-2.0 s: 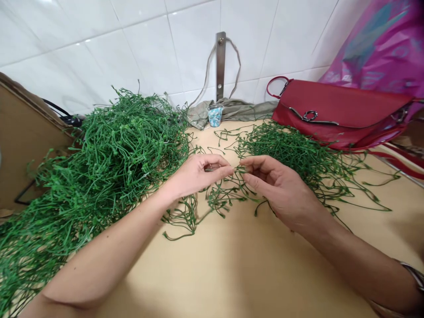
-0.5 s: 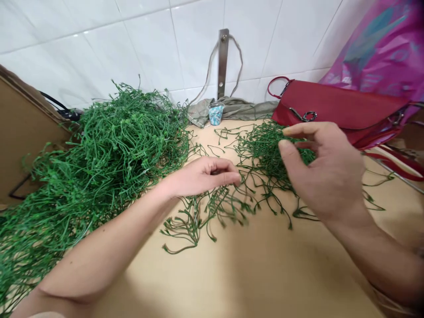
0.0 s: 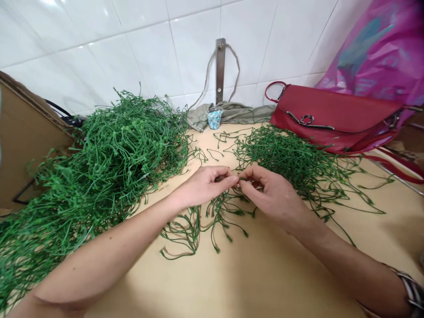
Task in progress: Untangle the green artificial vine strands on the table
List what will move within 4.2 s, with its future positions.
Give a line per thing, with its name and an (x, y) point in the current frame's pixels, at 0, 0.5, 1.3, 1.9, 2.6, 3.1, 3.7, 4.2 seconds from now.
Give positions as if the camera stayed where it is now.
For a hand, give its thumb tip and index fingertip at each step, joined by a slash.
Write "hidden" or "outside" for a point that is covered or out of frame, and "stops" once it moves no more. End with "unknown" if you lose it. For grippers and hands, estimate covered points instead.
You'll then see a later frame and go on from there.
branched green artificial vine sprig: (207, 215) (201, 248) (201, 242) (202, 244) (203, 249) (202, 248) (196, 249) (196, 247)
left hand: (240, 180)/(231, 190) (219, 191)/(213, 207) (226, 200)/(222, 195) (225, 199)/(218, 197) (227, 197)/(223, 197) (227, 193)/(226, 194) (226, 200)/(220, 207) (230, 204)/(223, 218)
right hand: (237, 181)/(235, 185) (264, 165)/(255, 165) (229, 190)/(231, 199) (228, 196)/(224, 193) (235, 191)/(233, 202) (236, 191)/(235, 195) (233, 196)/(233, 207) (238, 197)/(245, 213)

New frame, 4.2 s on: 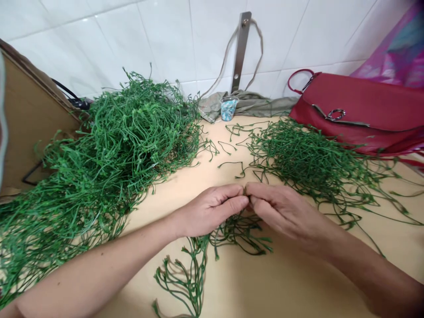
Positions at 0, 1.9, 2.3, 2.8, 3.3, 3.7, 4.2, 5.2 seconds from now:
branched green artificial vine sprig: (209, 243) (223, 229) (225, 227) (223, 228) (227, 227) (229, 226) (226, 228) (229, 240)
left hand: (249, 200)/(239, 215) (237, 180)/(240, 184) (241, 189)/(241, 180) (241, 192)/(240, 182) (242, 190)/(228, 182) (242, 180)/(230, 186) (238, 188)/(229, 183) (257, 185)/(236, 187)
right hand: (256, 194)/(264, 211) (333, 132)/(340, 106) (257, 179)/(245, 172) (252, 182)/(247, 181) (242, 186)/(243, 187) (251, 181)/(244, 184) (245, 186)/(236, 185) (253, 185)/(249, 188)

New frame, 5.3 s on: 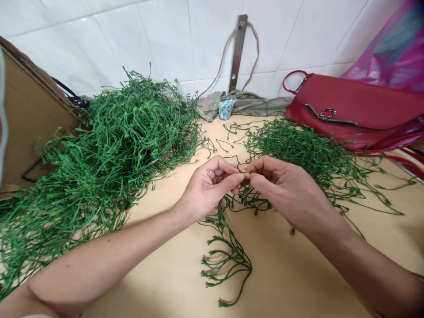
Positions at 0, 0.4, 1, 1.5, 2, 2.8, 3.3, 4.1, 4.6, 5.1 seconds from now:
branched green artificial vine sprig: (227, 230) (225, 227) (223, 222) (222, 223) (217, 224) (214, 223) (212, 225) (208, 226) (204, 228) (208, 221)
left hand: (250, 176)/(234, 177) (244, 169)/(234, 175) (232, 165)/(228, 169) (234, 165)/(229, 168) (244, 184)/(234, 185) (235, 189)/(225, 193) (236, 181)/(235, 183) (241, 173)/(226, 183) (235, 170)/(220, 180) (229, 162)/(221, 173)
right hand: (249, 178)/(243, 182) (246, 177)/(240, 181) (305, 139)/(297, 126) (243, 182)/(236, 180) (243, 180)/(248, 185) (249, 174)/(245, 163) (238, 186)/(242, 194) (248, 183)/(240, 183) (239, 196)/(233, 211) unknown

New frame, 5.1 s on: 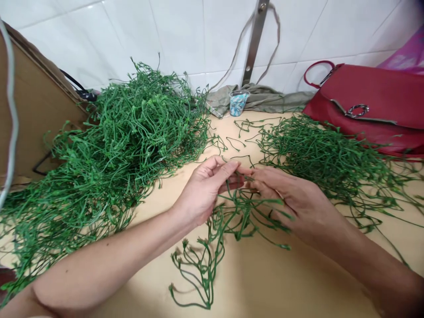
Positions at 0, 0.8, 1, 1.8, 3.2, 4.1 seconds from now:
branched green artificial vine sprig: (220, 228) (244, 241) (247, 247) (235, 228) (237, 207) (242, 205)
left hand: (245, 163)/(235, 175) (265, 173)/(254, 186) (262, 174)/(252, 189) (240, 167)/(243, 161) (246, 171)/(238, 169) (256, 189)/(245, 181)

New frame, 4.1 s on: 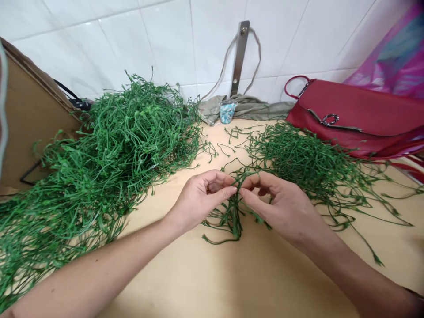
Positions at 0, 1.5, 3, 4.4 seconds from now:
branched green artificial vine sprig: (231, 208) (232, 209) (243, 215) (223, 170)
left hand: (243, 192)/(233, 184) (244, 186)/(229, 187) (240, 182)/(234, 187) (225, 166)/(217, 171)
right hand: (240, 191)/(242, 195) (241, 188)/(238, 194) (234, 196)/(238, 197) (313, 141)/(335, 115)

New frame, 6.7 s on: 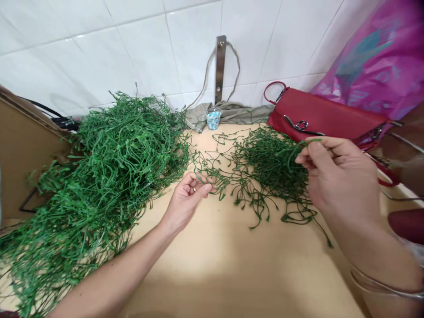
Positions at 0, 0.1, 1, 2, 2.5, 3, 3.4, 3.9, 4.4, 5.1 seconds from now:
branched green artificial vine sprig: (209, 178) (208, 174) (232, 130) (252, 108) (230, 132) (220, 113) (243, 106) (254, 108) (253, 102) (260, 112)
left hand: (213, 184)/(203, 183) (212, 182)/(202, 182) (245, 96)/(229, 96) (269, 106)/(249, 106) (218, 98)/(217, 107) (208, 86)/(210, 93) (223, 75)/(225, 93) (264, 135)/(241, 110) (248, 112)/(246, 124) (252, 112)/(243, 137)
right hand: (303, 144)/(304, 145) (305, 141)/(308, 141) (311, 93)/(302, 86) (258, 119)/(251, 134) (224, 138)/(240, 155) unknown

